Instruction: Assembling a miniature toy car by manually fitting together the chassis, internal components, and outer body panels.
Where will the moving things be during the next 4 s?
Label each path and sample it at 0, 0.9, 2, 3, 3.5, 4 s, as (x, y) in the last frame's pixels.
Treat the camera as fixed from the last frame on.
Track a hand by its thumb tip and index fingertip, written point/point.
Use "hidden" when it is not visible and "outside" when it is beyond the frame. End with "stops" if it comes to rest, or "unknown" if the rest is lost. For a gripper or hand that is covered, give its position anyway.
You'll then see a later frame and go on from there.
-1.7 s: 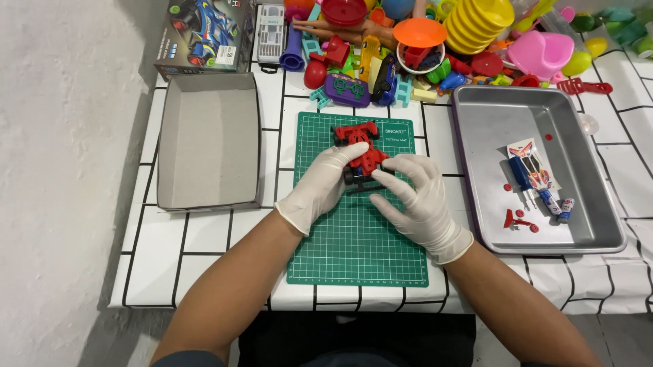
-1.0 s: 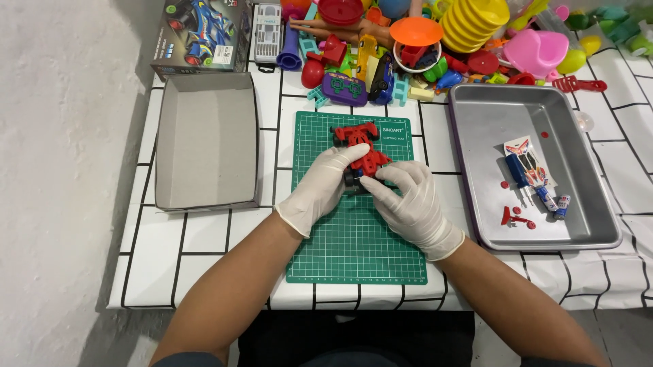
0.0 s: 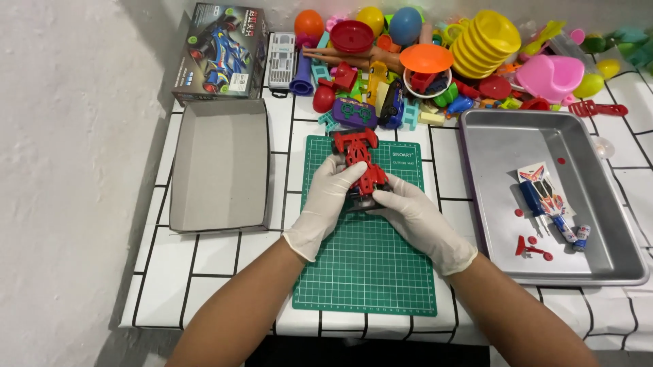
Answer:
red toy car with black chassis: (360, 170) (371, 163) (373, 172) (379, 197) (372, 196) (369, 211)
small red roller: (518, 212) (518, 212) (518, 212) (496, 201) (485, 195) (411, 167)
left hand: (368, 163)/(357, 156) (380, 175)/(366, 152) (382, 173)/(375, 153) (382, 187)/(384, 173) (377, 183)/(386, 179) (380, 196)/(385, 188)
right hand: (372, 197)/(365, 174) (373, 189)/(371, 165) (379, 190)/(379, 169) (527, 215)/(519, 213) (489, 198)/(486, 201) (407, 172)/(408, 155)

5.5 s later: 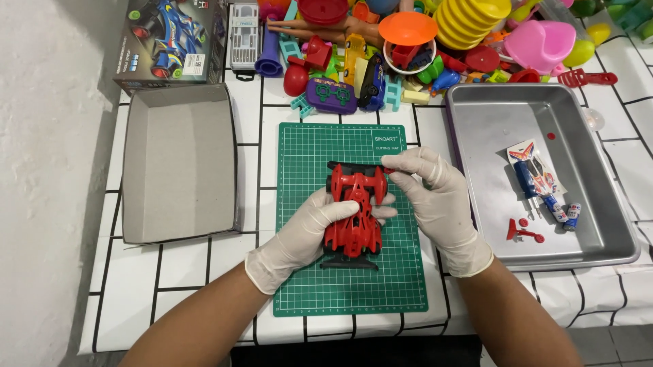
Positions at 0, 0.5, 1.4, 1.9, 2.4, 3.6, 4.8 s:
small red roller: (389, 169) (388, 170) (387, 167) (388, 167) (385, 170) (383, 172) (375, 170)
left hand: (363, 205)/(381, 182) (362, 205)/(380, 183) (360, 200)/(379, 181) (358, 198)/(375, 179) (352, 195)/(373, 180) (352, 198)/(372, 181) (360, 204)/(372, 178)
right hand: (390, 172)/(386, 157) (387, 175)/(384, 158) (386, 171)/(387, 157) (383, 173)/(393, 149) (550, 202)/(529, 201) (537, 188)/(531, 202) (385, 164)/(386, 157)

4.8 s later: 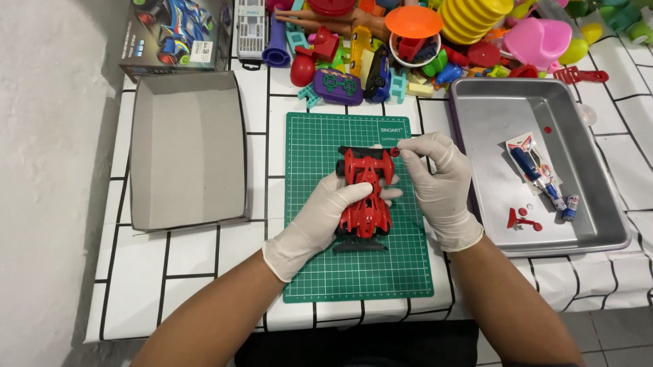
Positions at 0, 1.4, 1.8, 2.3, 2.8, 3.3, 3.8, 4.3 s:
red toy car with black chassis: (364, 196) (367, 195) (370, 195) (372, 193) (368, 193) (370, 195) (377, 201) (379, 206)
small red roller: (395, 152) (390, 151) (390, 151) (395, 152) (393, 149) (395, 153) (407, 157) (417, 171)
tiny silver screw: (397, 149) (393, 149) (393, 149) (398, 149) (395, 147) (398, 152) (407, 156) (417, 170)
left hand: (376, 188)/(386, 164) (387, 189)/(387, 160) (386, 190)/(384, 162) (391, 196)/(388, 159) (388, 191)/(389, 159) (387, 195)/(384, 162) (393, 192)/(398, 168) (395, 197)/(403, 182)
right hand: (399, 149)/(401, 142) (395, 147)/(398, 145) (398, 150)/(400, 151) (403, 152)/(398, 163) (398, 150)/(398, 147) (401, 149)/(402, 157) (435, 156)/(433, 147) (534, 219)/(531, 224)

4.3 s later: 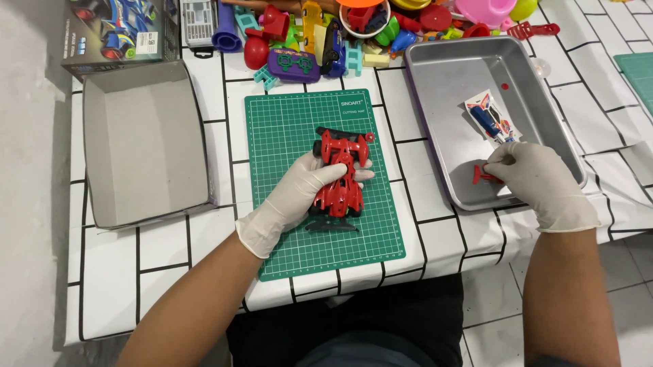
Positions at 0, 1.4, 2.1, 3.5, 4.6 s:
red toy car with black chassis: (339, 176) (341, 206) stops
small red roller: (370, 137) (385, 189) stops
tiny silver screw: (370, 136) (385, 188) (382, 187) (385, 181) (386, 183)
left hand: (351, 164)/(361, 151) (359, 205)/(373, 194) (361, 205)/(377, 193) (351, 194)/(366, 192) (352, 194)/(369, 191)
right hand: (494, 172)/(492, 177) (350, 160)/(341, 149) (351, 162)/(339, 156) (512, 154)/(516, 169) (509, 150)/(501, 152)

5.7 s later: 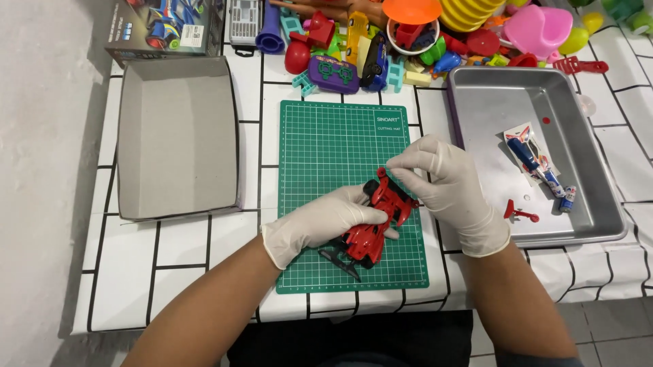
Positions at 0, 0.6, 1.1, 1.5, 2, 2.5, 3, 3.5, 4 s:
right hand: (389, 167)/(389, 165) (387, 168)/(385, 167) (382, 171)/(387, 170) (382, 170)/(386, 170) (382, 170)/(390, 172) (394, 176)/(402, 180) (405, 171)/(403, 165) (384, 172)/(393, 175) (402, 178)/(397, 168)

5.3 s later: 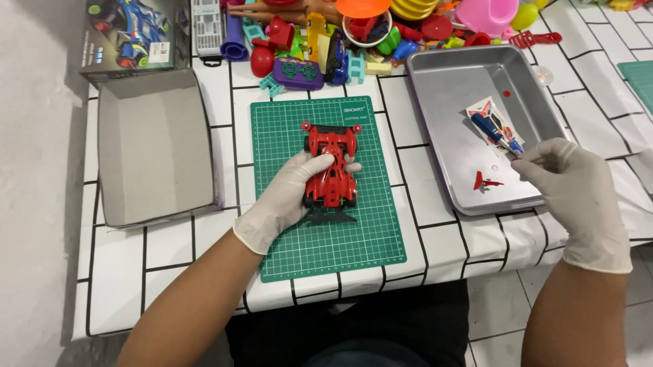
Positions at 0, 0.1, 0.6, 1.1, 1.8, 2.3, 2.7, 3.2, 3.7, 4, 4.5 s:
red toy car with black chassis: (331, 169) (327, 166) (318, 154) (316, 153) stops
small red roller: (357, 128) (350, 122) (332, 108) (330, 107) (321, 101) (324, 103) stops
small red roller: (306, 125) (300, 123) (282, 116) (280, 116) (271, 114) (275, 115) stops
small red roller: (514, 160) (494, 160) (366, 194) (355, 198) (349, 191) stops
tiny silver screw: (357, 127) (350, 121) (332, 107) (330, 106) (321, 100) (324, 102) stops
tiny silver screw: (306, 124) (299, 122) (282, 115) (280, 115) (271, 113) (275, 114) stops
left hand: (333, 154)/(346, 151) (326, 149)/(339, 144) (313, 139)/(322, 128) (314, 137)/(322, 127) (303, 134)/(312, 124) (306, 135)/(318, 125) stops
right hand: (516, 165)/(521, 166) (492, 165)/(495, 148) (362, 205)/(361, 185) (351, 206)/(347, 192) (364, 206)/(372, 198) (504, 175)/(510, 184) (503, 187)/(494, 189) (496, 180)/(493, 191) (506, 177)/(491, 173) (501, 185)/(488, 184) (493, 193)/(488, 196)

